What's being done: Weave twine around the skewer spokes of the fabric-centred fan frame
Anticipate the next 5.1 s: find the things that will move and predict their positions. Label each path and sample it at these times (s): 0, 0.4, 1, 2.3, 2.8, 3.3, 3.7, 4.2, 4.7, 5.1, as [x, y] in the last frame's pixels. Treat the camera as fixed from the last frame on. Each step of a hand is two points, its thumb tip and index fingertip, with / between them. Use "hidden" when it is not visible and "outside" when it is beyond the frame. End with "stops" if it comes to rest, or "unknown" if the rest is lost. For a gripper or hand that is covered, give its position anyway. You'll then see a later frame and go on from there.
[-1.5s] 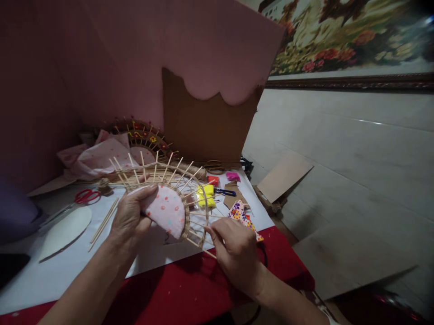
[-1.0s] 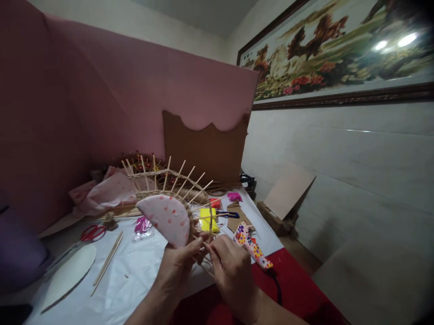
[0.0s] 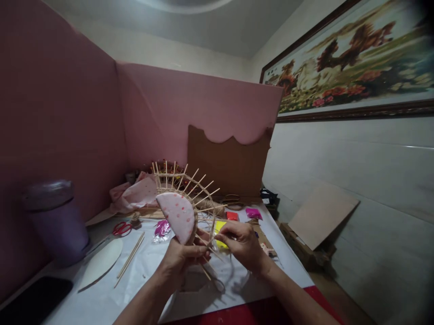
fan frame with pink fabric centre, skewer spokes and twine rim: [186, 211] [181, 214] [177, 211] [195, 216] [198, 222] [195, 221] [196, 220] [200, 225] stops
left hand: [208, 248]/[206, 236] [205, 246]/[202, 234] [203, 244]/[201, 234] [210, 260]/[210, 241] [213, 264]/[212, 243] [211, 252]/[210, 244] [214, 257]/[213, 238] [213, 256]/[212, 244] [216, 259]/[213, 246] [216, 260]/[214, 247]
right hand: [218, 234]/[222, 241] [227, 238]/[226, 242] [223, 241]/[225, 248] [221, 242]/[223, 246] [221, 245]/[223, 247] [226, 238]/[228, 242] stops

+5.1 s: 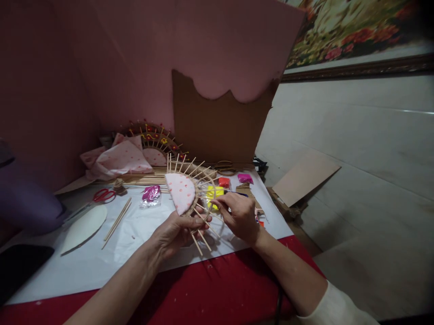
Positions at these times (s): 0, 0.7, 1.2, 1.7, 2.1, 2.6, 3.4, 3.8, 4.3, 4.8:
fan frame with pink fabric centre, skewer spokes and twine rim: [190, 192] [188, 184] [191, 187] [177, 165] [119, 170] [68, 163] [119, 167] [121, 170] [140, 177] [164, 188]
floral-patterned glue gun: [258, 216] [258, 216] [258, 216] [258, 216] [258, 216] [258, 216] [256, 226] [259, 220] [254, 219] [262, 222]
left hand: [205, 222]/[203, 211] [201, 223]/[203, 202] [200, 225]/[202, 210] [187, 208]/[188, 192] [130, 220]/[135, 192] [100, 206]/[104, 173] [142, 201]/[144, 184] [143, 205]/[145, 188] [160, 213]/[156, 197] [177, 231]/[176, 214]
right hand: [215, 203]/[217, 205] [218, 200]/[223, 201] [221, 197]/[223, 199] [219, 182]/[222, 185] [204, 196]/[207, 196] [209, 180]/[210, 182] [259, 237]/[259, 223] [266, 228]/[261, 219] [257, 220]/[254, 210] [199, 207]/[203, 183]

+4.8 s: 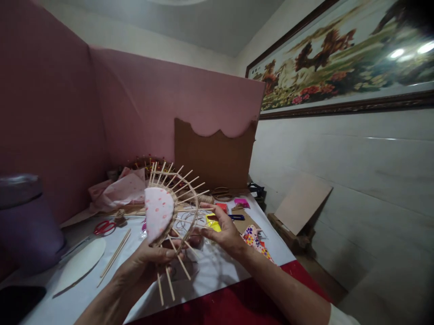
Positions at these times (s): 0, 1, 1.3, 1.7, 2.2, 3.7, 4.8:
fan frame with pink fabric centre, skewer spokes and twine rim: [169, 212] [180, 221] [183, 223] [182, 219] [186, 222] [181, 224] [181, 225]
left hand: [180, 255]/[179, 238] [184, 265]/[188, 245] [186, 269]/[191, 249] [189, 265]/[190, 246] [188, 272]/[197, 247] [177, 261]/[194, 229] [170, 225]/[184, 217]
right hand: [200, 230]/[203, 207] [212, 228]/[216, 236] [212, 227]/[216, 235] [219, 219]/[226, 228] [215, 221]/[219, 232] [211, 239]/[208, 242] [209, 238]/[208, 243]

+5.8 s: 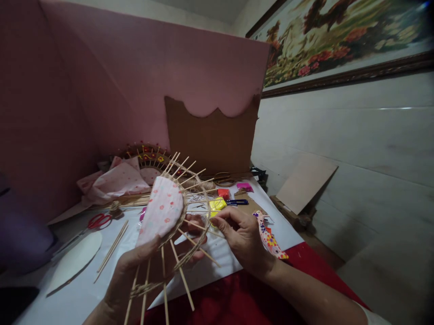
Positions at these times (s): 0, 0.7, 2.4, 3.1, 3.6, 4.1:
fan frame with pink fabric centre, skewer spokes and twine rim: [175, 219] [181, 214] [185, 214] [190, 218] [188, 224] [183, 252]
left hand: [153, 256]/[181, 227] [170, 267]/[196, 223] [175, 264]/[193, 229] [187, 269]/[204, 235] [165, 235]/[183, 210] [177, 233]/[185, 231]
right hand: [214, 219]/[216, 225] [215, 222]/[216, 225] [233, 197]/[229, 199] [225, 204]/[225, 208] [224, 201]/[225, 207] [218, 213]/[218, 218]

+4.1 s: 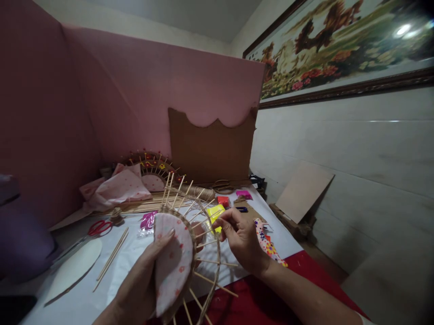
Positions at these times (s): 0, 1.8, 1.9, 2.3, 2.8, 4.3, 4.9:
fan frame with pink fabric centre, skewer spokes and twine rim: [185, 258] hidden [179, 273] [179, 272] [179, 273] [178, 276] [176, 275]

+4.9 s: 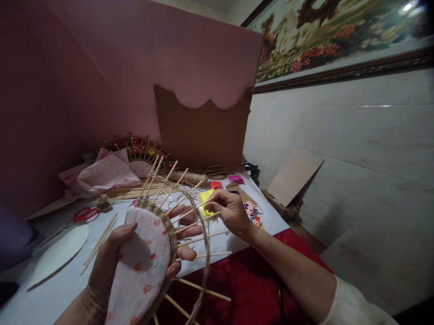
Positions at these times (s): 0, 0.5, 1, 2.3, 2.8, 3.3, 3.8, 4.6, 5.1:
fan frame with pink fabric centre, skewer spokes and twine rim: [160, 256] [166, 258] [169, 261] [173, 255] [172, 261] [163, 253] [165, 245] [160, 247] [160, 247]
left hand: [140, 225]/[177, 217] [146, 233]/[185, 219] [158, 231]/[192, 229] [161, 230]/[196, 221] [159, 246]/[199, 234] [143, 238]/[172, 239] [146, 225]/[181, 233] [142, 225]/[182, 212] [141, 223]/[181, 213]
right hand: [204, 204]/[210, 208] [205, 206]/[212, 210] [205, 202]/[217, 207] [208, 199]/[211, 199] [216, 209]/[220, 211] [202, 204]/[206, 208] [204, 201]/[202, 201] [207, 210]/[199, 213] [207, 211]/[203, 211]

